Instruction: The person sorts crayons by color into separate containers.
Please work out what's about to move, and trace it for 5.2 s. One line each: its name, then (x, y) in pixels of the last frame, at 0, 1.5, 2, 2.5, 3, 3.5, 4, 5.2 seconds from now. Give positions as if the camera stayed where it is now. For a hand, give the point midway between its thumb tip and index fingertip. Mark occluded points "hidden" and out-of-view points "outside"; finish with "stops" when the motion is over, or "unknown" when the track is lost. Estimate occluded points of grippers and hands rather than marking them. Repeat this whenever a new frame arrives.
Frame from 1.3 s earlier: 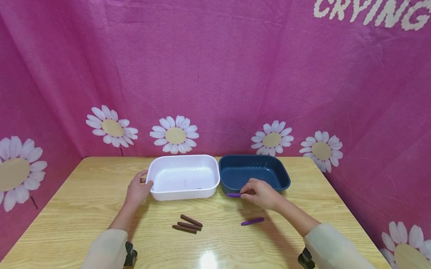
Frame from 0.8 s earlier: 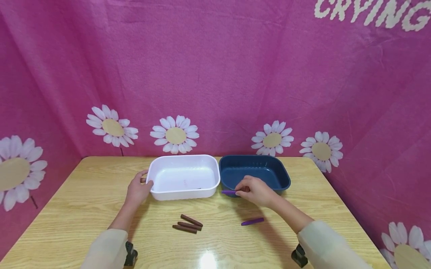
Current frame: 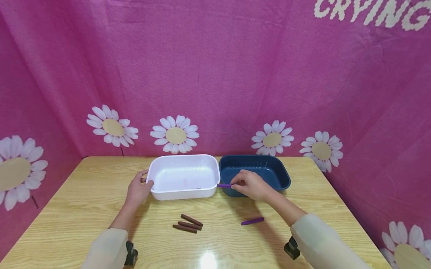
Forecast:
purple crayon: (227, 185) (210, 181) (203, 180) (197, 180) (194, 181) (193, 181) (192, 181) (195, 178)
right hand: (233, 184) (218, 180) (211, 179) (205, 179) (203, 180) (200, 180) (200, 180) (201, 175)

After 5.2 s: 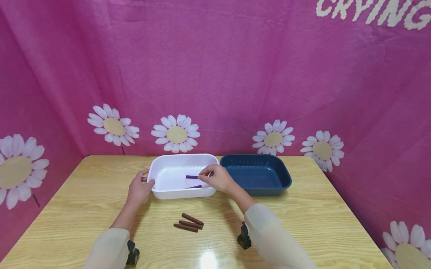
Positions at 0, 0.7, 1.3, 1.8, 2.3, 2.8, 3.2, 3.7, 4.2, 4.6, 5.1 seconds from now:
purple crayon: (253, 220) (253, 220) (253, 220) (253, 220) (253, 220) (253, 220) (253, 220) (254, 221) (253, 221) (253, 217) (251, 211)
right hand: (202, 175) (214, 178) (222, 189) (235, 197) (249, 203) (256, 207) (256, 212) (257, 217) (258, 217) (257, 214) (256, 209)

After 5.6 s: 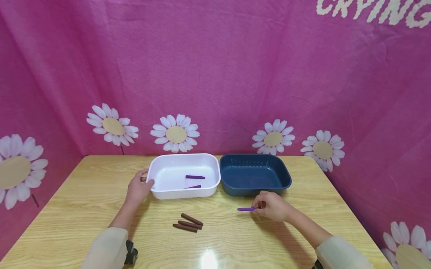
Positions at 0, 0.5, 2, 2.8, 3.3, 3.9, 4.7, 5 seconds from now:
purple crayon: (248, 209) (246, 204) (235, 189) (228, 183) (226, 180) (218, 179) (208, 179) (202, 179)
right hand: (254, 208) (252, 202) (241, 189) (236, 183) (233, 180) (225, 179) (215, 178) (211, 178)

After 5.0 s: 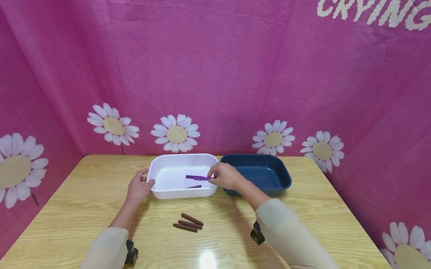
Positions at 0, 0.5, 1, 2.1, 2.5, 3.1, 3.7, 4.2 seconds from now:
purple crayon: (203, 179) (194, 179) (193, 180) (196, 179) (198, 182) stops
right hand: (211, 178) (203, 179) (201, 180) (199, 179) (201, 176) (210, 172) (230, 167) (250, 166)

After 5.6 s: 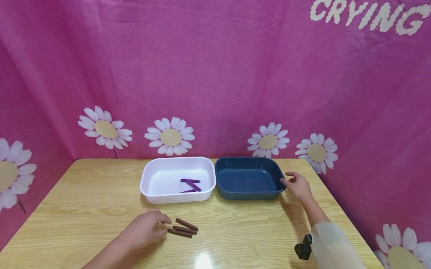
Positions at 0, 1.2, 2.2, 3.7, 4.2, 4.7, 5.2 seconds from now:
brown crayon: (180, 233) (180, 236) (188, 226) (207, 190) (211, 184) (216, 181) (221, 180)
left hand: (174, 225) (177, 233) (185, 223) (203, 191) (207, 185) (212, 183) (217, 181)

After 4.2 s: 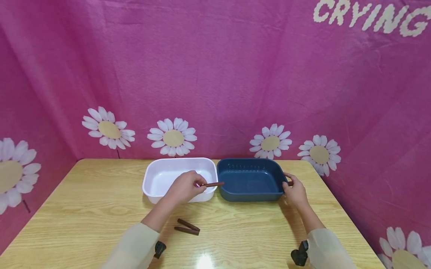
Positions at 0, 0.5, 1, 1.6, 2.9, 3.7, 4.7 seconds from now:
brown crayon: (213, 185) (218, 181) (223, 181) (228, 181) (242, 182) (232, 189) (232, 189)
left hand: (209, 186) (214, 183) (219, 182) (224, 181) (237, 181) (237, 182) (227, 187)

